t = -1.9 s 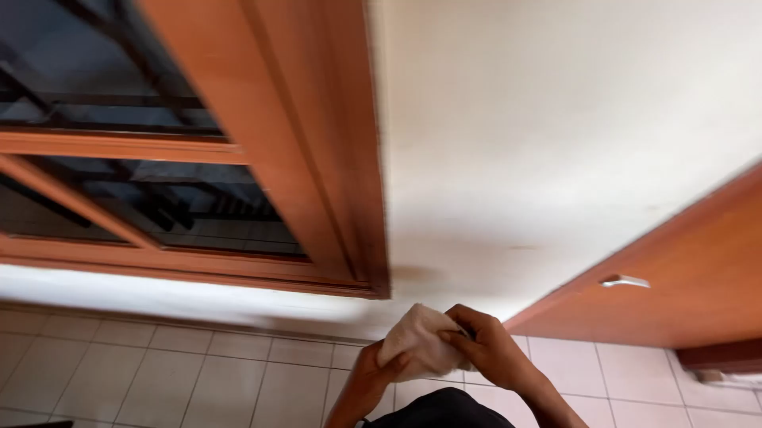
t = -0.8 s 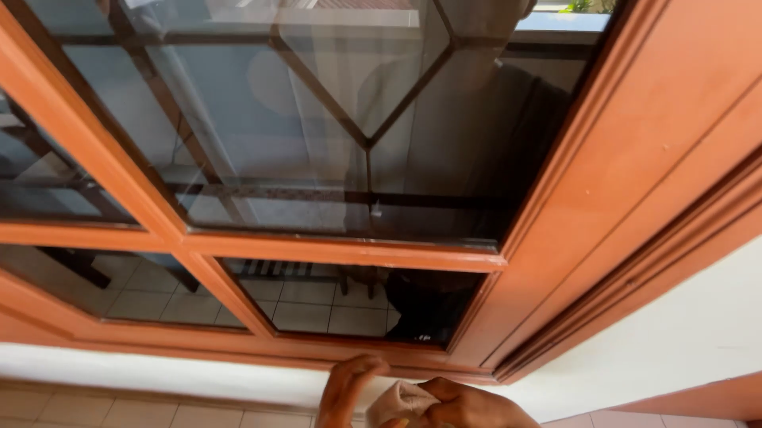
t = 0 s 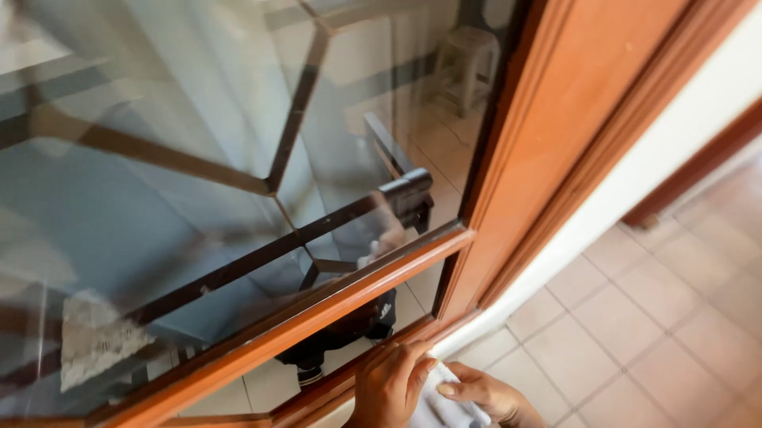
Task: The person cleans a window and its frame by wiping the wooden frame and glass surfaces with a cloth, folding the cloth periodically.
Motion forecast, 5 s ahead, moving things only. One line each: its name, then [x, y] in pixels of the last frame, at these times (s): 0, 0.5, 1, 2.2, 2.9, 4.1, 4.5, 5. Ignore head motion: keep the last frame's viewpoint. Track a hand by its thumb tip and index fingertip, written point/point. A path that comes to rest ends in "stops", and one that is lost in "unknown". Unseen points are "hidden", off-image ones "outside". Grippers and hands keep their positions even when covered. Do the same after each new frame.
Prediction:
white cleaning cloth: [443, 402] [442, 357] [445, 306] [448, 320] [493, 297] [509, 265] [523, 226] [493, 266]
left hand: [433, 359]/[426, 345] [366, 404]/[367, 388] [367, 391]/[373, 374] [433, 372]/[438, 339] [437, 377]/[439, 355] [421, 373]/[424, 357] [423, 369]/[425, 355] [404, 370]/[407, 356]
right hand: [444, 389]/[425, 371] [459, 351]/[455, 336] [430, 311]/[433, 311] [441, 325]/[454, 317] [479, 303]/[483, 293] [461, 287]/[485, 259] [468, 273]/[511, 229] [447, 302]/[482, 268]

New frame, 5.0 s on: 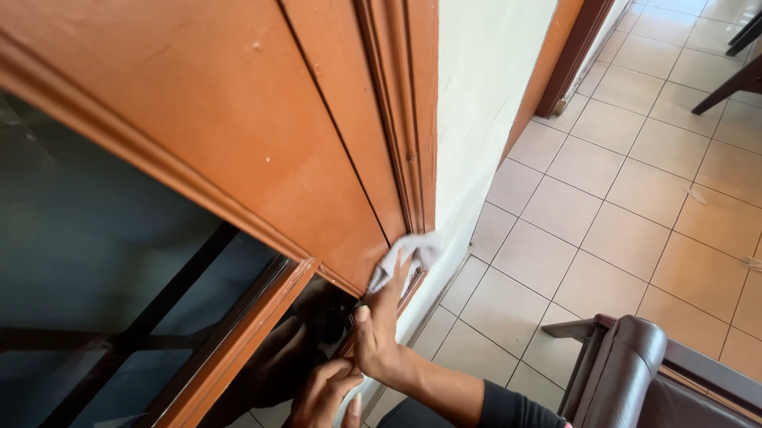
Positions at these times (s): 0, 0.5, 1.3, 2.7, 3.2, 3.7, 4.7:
white cleaning cloth: [405, 254] [403, 277] [376, 264] [366, 185] [353, 188] [373, 226] outside
left hand: [359, 397]/[358, 379] [333, 403]/[342, 395] outside/[332, 401] unknown
right hand: [367, 318]/[397, 258] [371, 304]/[401, 270] [342, 324]/[374, 274] [346, 313]/[372, 193] [337, 240]/[335, 183] [357, 269]/[381, 205] [344, 61]/outside

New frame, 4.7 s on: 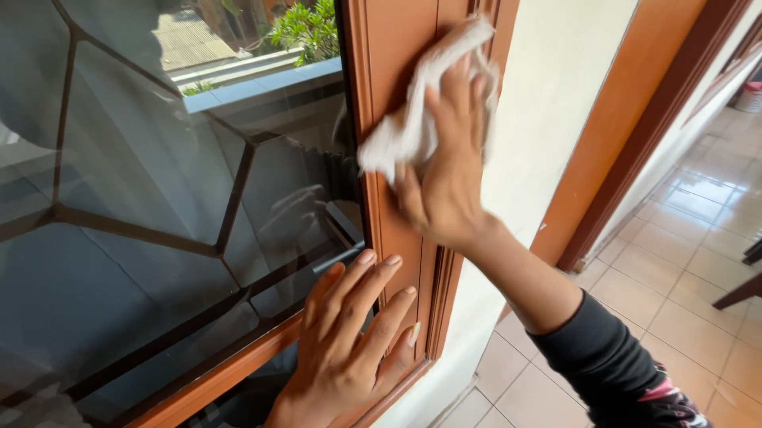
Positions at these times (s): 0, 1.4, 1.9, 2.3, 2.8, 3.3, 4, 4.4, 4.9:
white cleaning cloth: [429, 101] [431, 176] [464, 19] [439, 263] [450, 97] outside outside [439, 46] [390, 122]
left hand: [409, 328]/[406, 287] [396, 312]/[371, 218] [395, 314]/[375, 223] [392, 296]/[373, 222] [389, 306]/[369, 232] [386, 306]/[369, 236] [395, 313]/[371, 242] [396, 306]/[374, 237] [381, 278]/[337, 222]
right hand: [402, 166]/[431, 103] [416, 215]/[426, 170] [450, 80]/[468, 19] [423, 278]/[447, 252] [434, 147]/[461, 89] [442, 33]/outside outside [423, 88]/[444, 18] [363, 176]/[373, 99]

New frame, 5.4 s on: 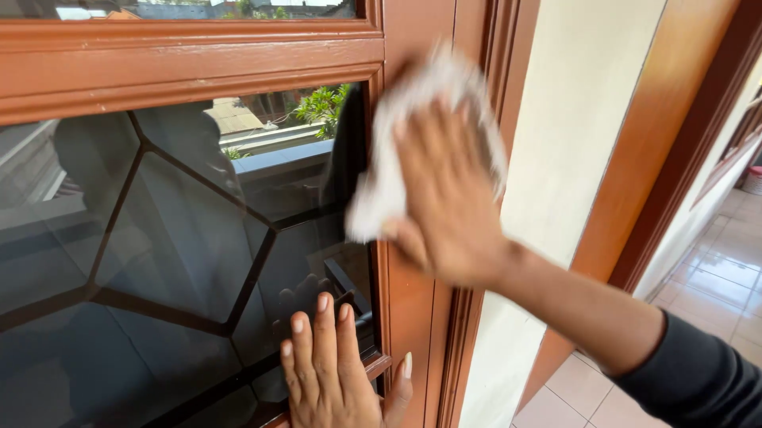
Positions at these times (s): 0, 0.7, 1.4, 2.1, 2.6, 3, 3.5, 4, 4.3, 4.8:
white cleaning cloth: [423, 143] [391, 134] [421, 37] [447, 111] [418, 155] [486, 72] [473, 208] [454, 380] [445, 323] [425, 405]
left hand: [400, 355]/[336, 310] [398, 345]/[345, 297] [398, 354]/[329, 302] [399, 368]/[319, 295] [398, 372]/[325, 298] [415, 369]/[355, 304] outside outside outside outside
right hand: [397, 189]/[425, 102] [369, 212]/[349, 112] [373, 108]/outside [418, 170]/[431, 99] [394, 197]/[398, 121] [474, 114]/[501, 42] [440, 266]/[473, 201] [439, 382]/[480, 376] [416, 354]/[471, 327] [406, 424]/[428, 401]

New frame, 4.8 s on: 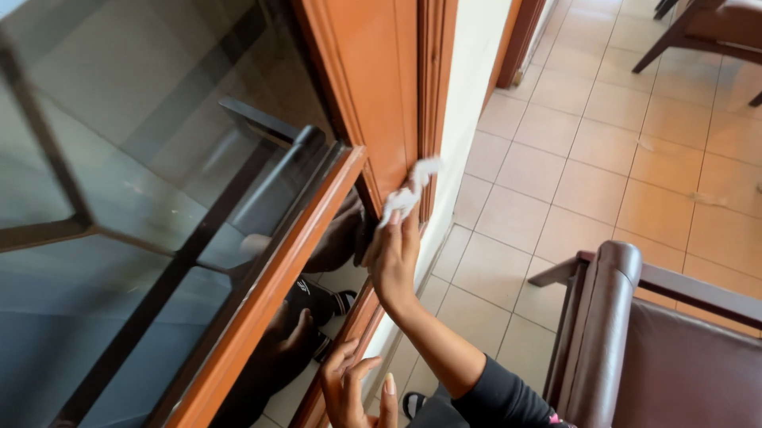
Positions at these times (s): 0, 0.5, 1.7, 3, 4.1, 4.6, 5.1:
white cleaning cloth: [408, 193] [453, 204] [419, 233] [381, 298] [386, 291] [353, 342] outside
left hand: [390, 377]/[377, 360] [408, 360]/[397, 344] [349, 415]/[340, 403] outside outside outside outside
right hand: [397, 217]/[410, 188] [443, 215]/[445, 214] [412, 249]/[414, 243] [384, 308]/[393, 279] [375, 318]/[378, 301] [343, 368]/[354, 345] outside/[301, 410]

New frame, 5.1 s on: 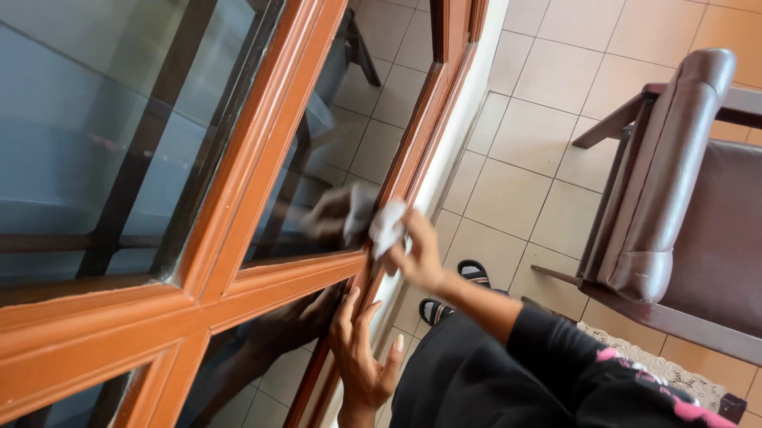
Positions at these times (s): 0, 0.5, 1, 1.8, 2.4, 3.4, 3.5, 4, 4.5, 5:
white cleaning cloth: [388, 227] [387, 244] [412, 189] [364, 286] [348, 310] [362, 222] [343, 270] [363, 261] [426, 178] [446, 130]
left hand: [399, 339]/[375, 302] [405, 328]/[386, 301] [409, 328]/[390, 302] [374, 380]/[364, 345] outside/[349, 403] outside/[338, 415] outside/[336, 415] outside/[344, 408] [357, 407]/[353, 386] [401, 359]/[394, 340]
right hand: [392, 229]/[391, 211] [399, 251]/[393, 233] [418, 218]/[409, 199] [366, 312]/[359, 295] [333, 340]/[344, 311] [345, 261]/[353, 235] [332, 303]/[343, 271] [348, 313]/[356, 268] [405, 214]/[418, 190] [428, 164]/[428, 146]

